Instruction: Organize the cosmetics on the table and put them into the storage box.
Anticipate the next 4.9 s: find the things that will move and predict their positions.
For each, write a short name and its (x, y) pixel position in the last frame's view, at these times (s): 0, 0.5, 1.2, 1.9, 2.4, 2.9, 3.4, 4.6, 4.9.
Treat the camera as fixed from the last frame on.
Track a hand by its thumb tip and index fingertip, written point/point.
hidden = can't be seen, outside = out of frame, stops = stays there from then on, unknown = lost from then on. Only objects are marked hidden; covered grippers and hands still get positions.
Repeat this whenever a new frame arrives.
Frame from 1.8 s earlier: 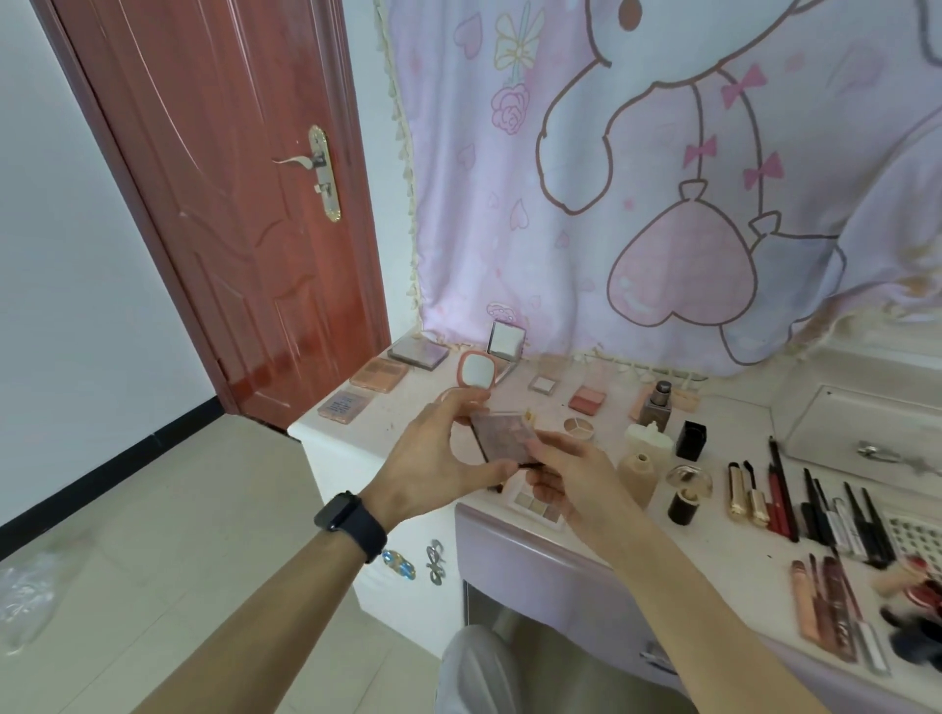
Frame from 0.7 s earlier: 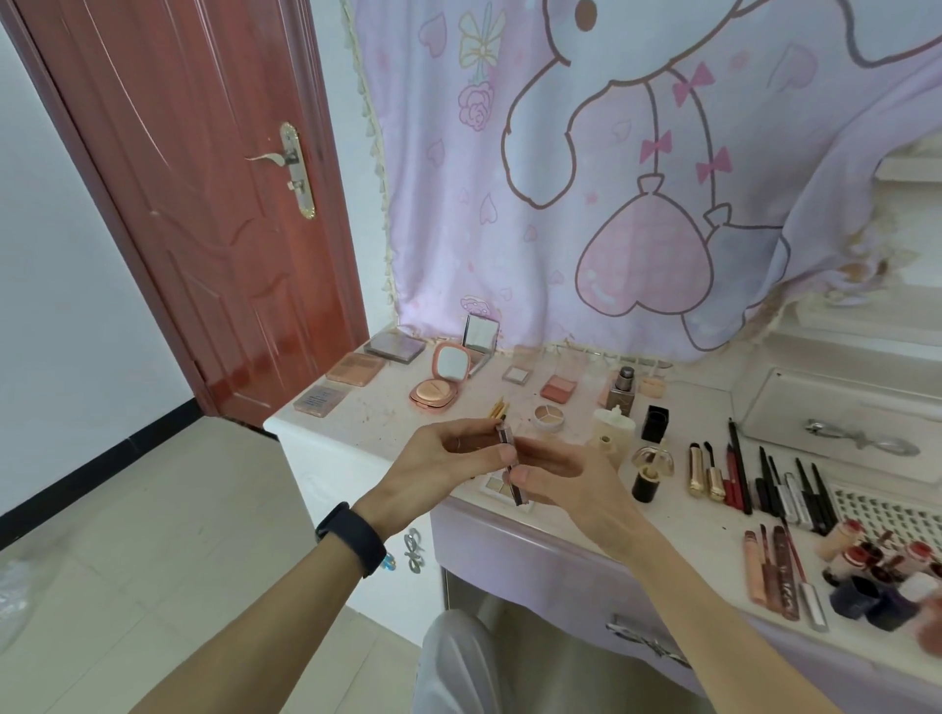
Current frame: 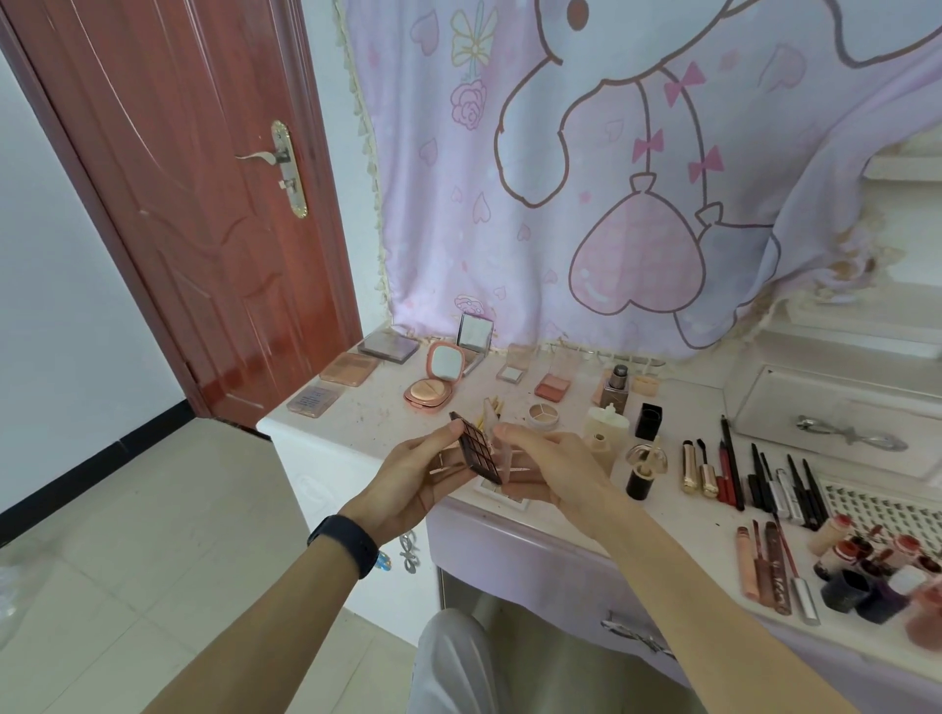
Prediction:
dark nine-pan eyeshadow palette: (478, 452) (427, 460) (385, 430) (386, 425) (383, 435) stops
small clear palette with pink shades: (312, 399) (312, 399) (312, 399) (312, 399) (312, 399) (322, 405) (403, 420) (518, 452) (512, 458)
left hand: (463, 424)/(481, 436) (439, 490)/(422, 434) (404, 442)/(361, 406) (408, 439)/(369, 411) (333, 417)/(301, 397) (334, 410)/(321, 406) (409, 443)/(379, 407) (522, 459)/(505, 405) (518, 464)/(515, 434)
right hand: (492, 426)/(488, 442) (466, 406)/(456, 426) (411, 389)/(405, 393) (431, 393)/(436, 385) (415, 465)/(426, 434) (414, 468)/(425, 433) (451, 398)/(448, 408) (515, 455)/(510, 440) (509, 478)/(504, 433)

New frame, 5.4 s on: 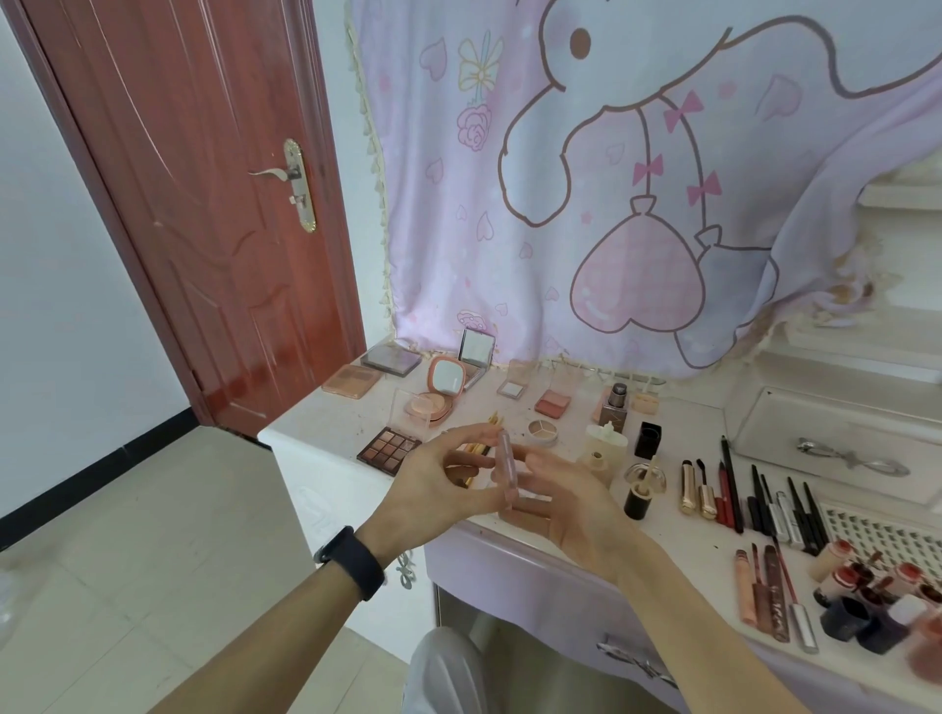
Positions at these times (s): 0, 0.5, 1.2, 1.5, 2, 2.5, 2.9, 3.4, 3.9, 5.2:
small clear palette with pink shades: (506, 467) (492, 482) (476, 473) (484, 458) (487, 399) (457, 424) (456, 423) (400, 450) (341, 450) (328, 423)
left hand: (514, 491)/(506, 432) (495, 474)/(504, 486) (484, 479)/(487, 455) (484, 476)/(487, 444) (466, 420)/(451, 376) (428, 422)/(425, 386) (421, 426)/(412, 391) (415, 418)/(411, 458) (360, 428)/(337, 406) (347, 422)/(337, 405)
right hand: (512, 466)/(497, 449) (494, 520)/(497, 456) (478, 505)/(479, 440) (483, 500)/(482, 455) (479, 412)/(480, 386) (476, 427)/(465, 405) (480, 421)/(478, 402) (418, 442)/(404, 440) (420, 442)/(424, 433) (401, 470)/(443, 426)

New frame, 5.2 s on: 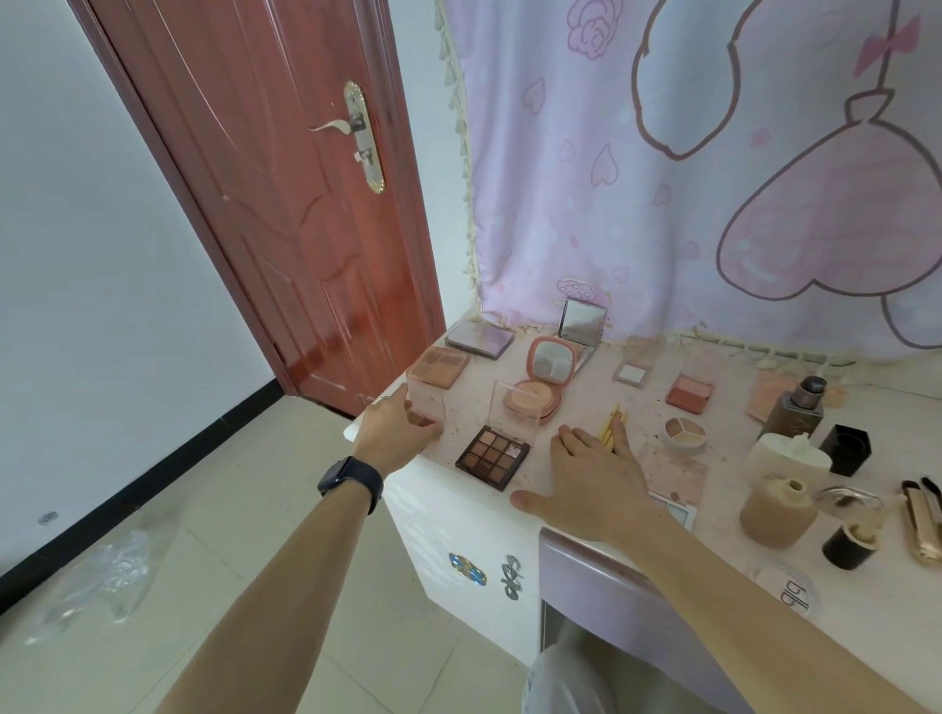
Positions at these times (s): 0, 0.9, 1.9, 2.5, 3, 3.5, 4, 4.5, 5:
peach palette with neutral shades: (437, 367) (444, 367) (594, 430) (686, 463) (703, 530) (648, 498) (606, 491) (573, 515) (560, 515)
left hand: (442, 422)/(427, 402) (469, 355)/(433, 352) (607, 473)/(605, 382) (745, 546)/(671, 415) (742, 551)/(688, 438) (661, 499)/(649, 451) (573, 479)/(595, 470) (589, 576)/(559, 467) (569, 573)/(554, 451)
right hand: (513, 487)/(555, 426) (518, 477)/(564, 412) (622, 425)/(610, 438) (713, 487)/(679, 490) (693, 547)/(667, 495) (667, 503)/(639, 472) (687, 428)/(646, 461) (654, 458)/(612, 489) (626, 462)/(588, 483)

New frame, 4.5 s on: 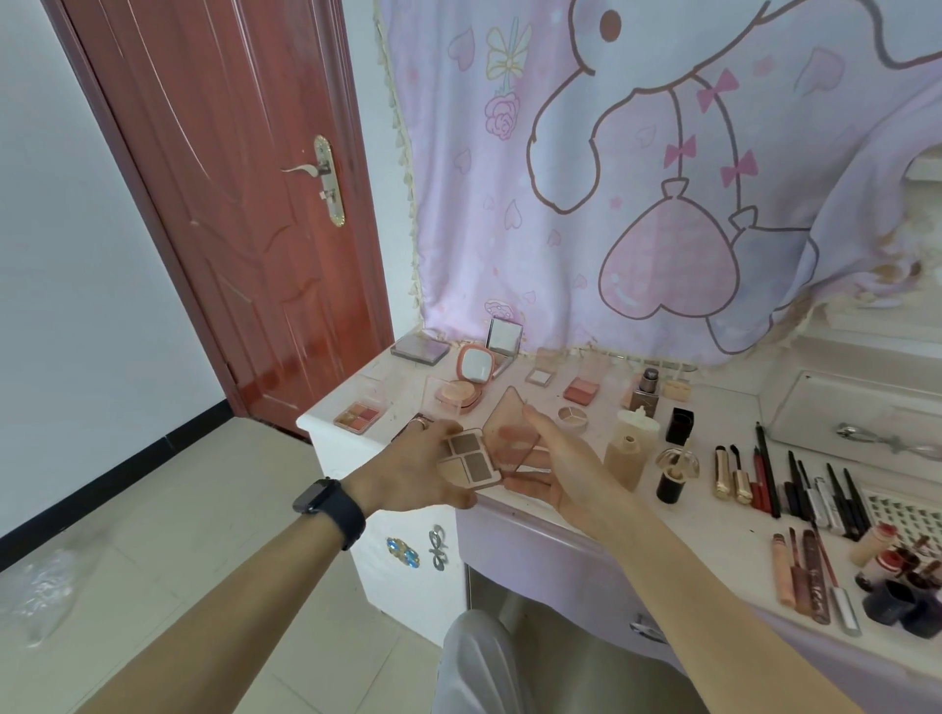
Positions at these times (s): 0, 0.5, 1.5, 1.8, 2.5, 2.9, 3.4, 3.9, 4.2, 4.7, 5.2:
peach palette with neutral shades: (471, 458) (462, 458) (374, 343) (388, 359) (386, 376) stops
silver-lilac mirrored compact: (419, 349) (419, 349) (419, 349) (419, 349) (419, 349) (419, 349) (429, 344) (426, 346) (420, 334) (448, 270) (465, 336)
left hand: (479, 497)/(465, 428) (467, 501)/(462, 416) (400, 352)/(365, 323) (411, 365)/(382, 346) (406, 382)/(380, 366) (344, 359)/(336, 350) (338, 380)/(341, 370) (340, 378)/(341, 369) (340, 379)/(341, 370) (340, 360)/(333, 347) (456, 334)/(446, 326)
right hand: (523, 408)/(497, 435) (502, 409)/(480, 430) (486, 414)/(501, 390) (485, 415)/(499, 392) (490, 408)/(500, 396) (460, 331)/(459, 324) (436, 358)/(445, 352) (430, 361)/(441, 346) (436, 337)/(447, 334) (465, 278)/(470, 295) (503, 366)/(495, 347)

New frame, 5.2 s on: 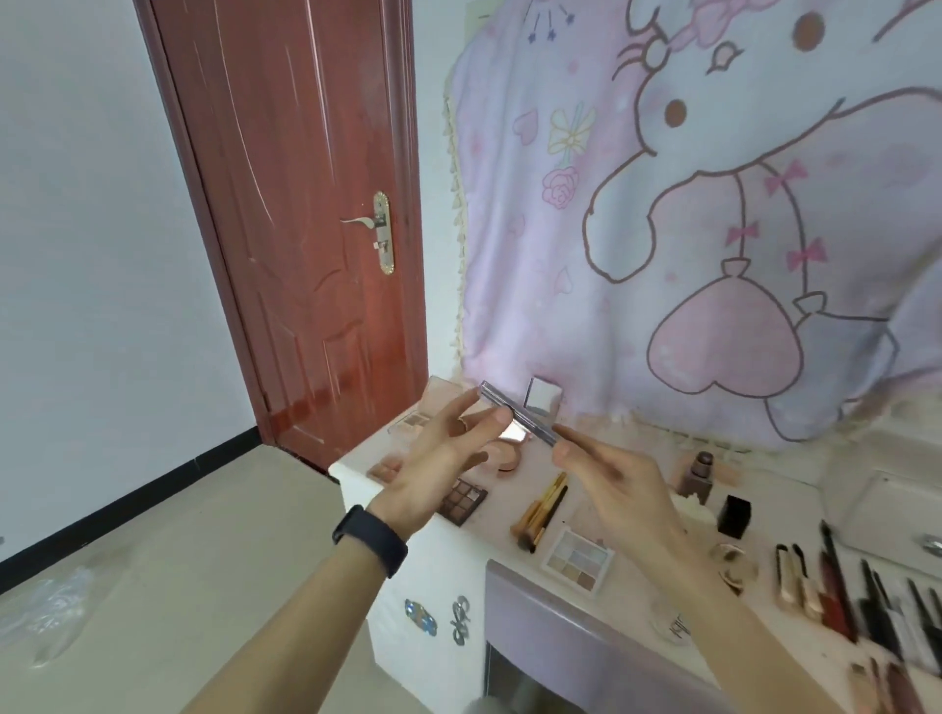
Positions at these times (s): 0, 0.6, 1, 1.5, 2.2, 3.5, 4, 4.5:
silver-lilac mirrored compact: (518, 414) (583, 527) (578, 527) (581, 551) (564, 537) (527, 508) (515, 489) (505, 459)
left hand: (510, 413)/(496, 397) (585, 538)/(583, 506) (575, 535)/(581, 518) (597, 586)/(580, 504) (581, 542)/(564, 505) (499, 494)/(514, 490) (519, 546)/(508, 489) (503, 507)/(495, 426)
right hand: (556, 449)/(549, 428) (606, 551)/(585, 518) (611, 545)/(578, 518) (592, 545)/(568, 525) (581, 547)/(559, 516) (574, 472)/(551, 492) (543, 446)/(515, 468) (519, 423)/(498, 431)

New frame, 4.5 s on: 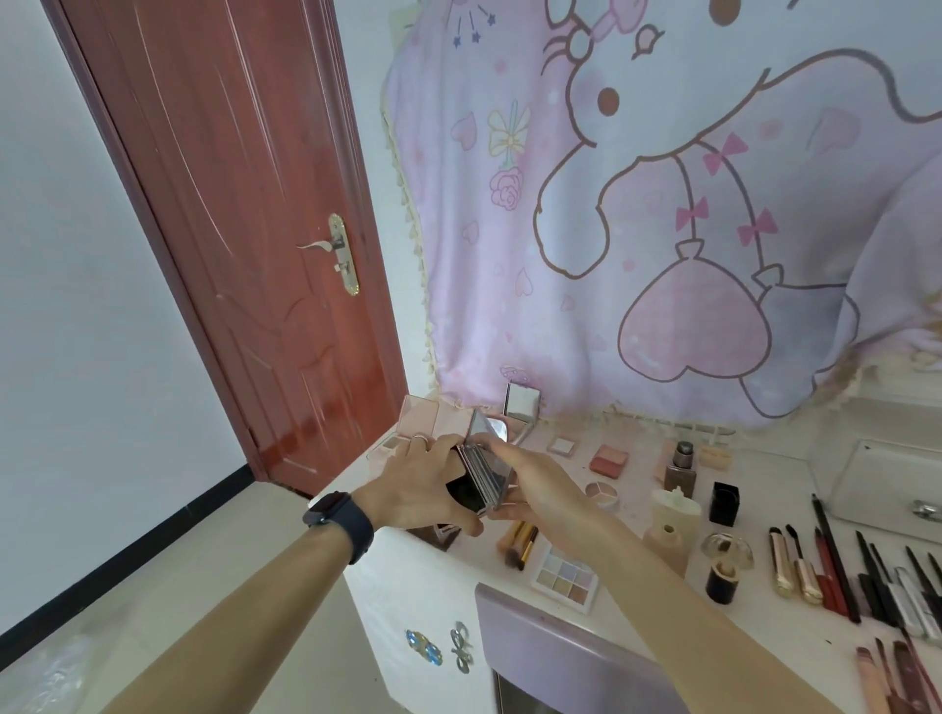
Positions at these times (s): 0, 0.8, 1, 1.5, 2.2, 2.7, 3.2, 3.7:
silver-lilac mirrored compact: (477, 476) (455, 361) (459, 370) (449, 399) (451, 406) stops
left hand: (480, 526)/(467, 440) (482, 366)/(435, 366) (486, 379)/(442, 369) (476, 414)/(442, 404) (479, 419)/(455, 402) (460, 381)/(446, 375) (573, 503)/(565, 458) outside/(769, 665)
right hand: (484, 437)/(464, 447) (519, 469)/(536, 451) (514, 467)/(535, 446) (513, 468)/(534, 444) (512, 470)/(532, 444) (516, 454)/(524, 448) (696, 504)/(674, 464) outside

